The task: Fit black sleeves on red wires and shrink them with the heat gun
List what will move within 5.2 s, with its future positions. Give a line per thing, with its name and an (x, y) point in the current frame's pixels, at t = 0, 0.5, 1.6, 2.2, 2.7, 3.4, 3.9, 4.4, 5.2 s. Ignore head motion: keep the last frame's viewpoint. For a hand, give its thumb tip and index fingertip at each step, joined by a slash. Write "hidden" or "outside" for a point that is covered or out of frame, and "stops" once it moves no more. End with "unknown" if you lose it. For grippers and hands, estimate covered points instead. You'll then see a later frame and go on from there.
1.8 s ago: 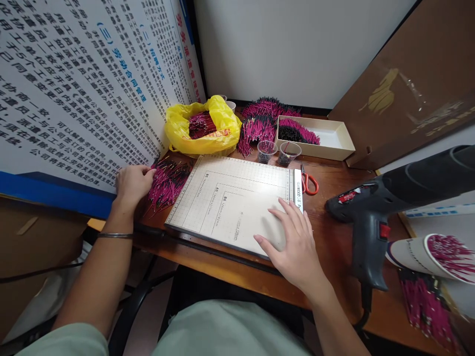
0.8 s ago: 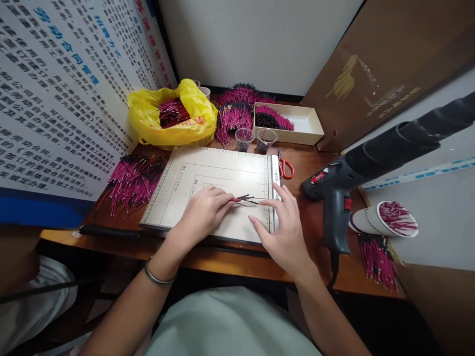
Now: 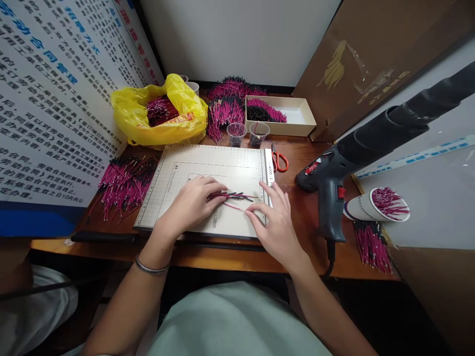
bunch of red wires with black sleeves: (231, 196) (229, 198) (228, 198) (228, 200) (226, 203) (212, 203) (221, 201) (227, 199) (227, 198)
single red wire: (235, 208) (253, 196) (241, 192) (244, 189) hidden hidden hidden hidden hidden
left hand: (224, 196)/(227, 193) (219, 192)/(220, 193) (215, 193)/(216, 196) (220, 195)/(218, 198) (220, 215)/(217, 220) (213, 216)/(214, 218) (215, 217)/(218, 219) (226, 218)/(227, 217) unknown
right hand: (248, 210)/(246, 214) (270, 202)/(267, 204) (257, 196)/(257, 201) (261, 197)/(259, 200) (249, 212)/(248, 217) (216, 196)/(211, 202) (230, 193)/(226, 200) (233, 215)/(232, 220) (231, 120)/(235, 118)

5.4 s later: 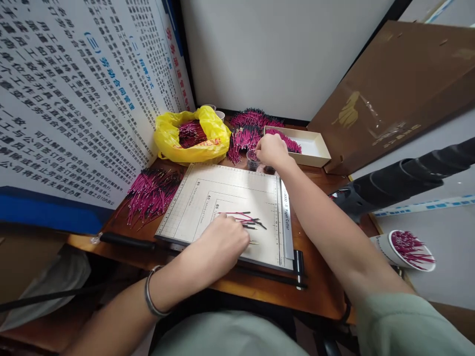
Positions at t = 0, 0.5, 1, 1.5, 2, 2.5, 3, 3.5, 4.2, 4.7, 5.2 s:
left hand: (231, 238)/(231, 248) (150, 173)/(140, 175) (149, 176)/(139, 178) (170, 191)/(162, 193) (166, 193)/(158, 195) unknown
right hand: (248, 147)/(254, 143) (272, 226)/(274, 219) (275, 240)/(287, 224) (274, 240)/(287, 225) (274, 240)/(286, 224) (271, 237)/(274, 225) (263, 219)/(257, 219) (265, 220)/(261, 220) (258, 226)/(253, 227) (257, 225)/(253, 228) (268, 224)/(265, 229)

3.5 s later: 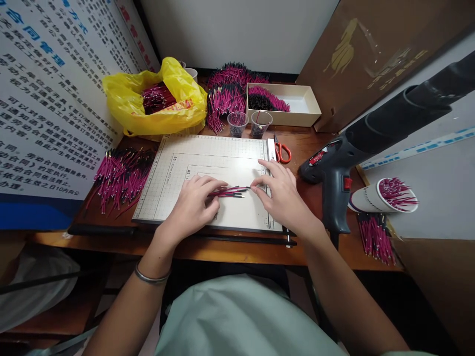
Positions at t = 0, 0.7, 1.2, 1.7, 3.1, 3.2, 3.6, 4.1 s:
left hand: (216, 195)/(227, 188) (221, 196)/(226, 186) (220, 197)/(227, 187) (221, 197)/(227, 186) (231, 198)/(233, 199) (231, 198)/(233, 200) (229, 198)/(230, 203) (228, 201)/(226, 208)
right hand: (253, 188)/(250, 189) (246, 195)/(242, 197) (246, 194)/(242, 197) (256, 190)/(254, 196) (241, 201)/(235, 199) (241, 201)/(236, 202) (238, 205)/(236, 209) (240, 203)/(239, 208)

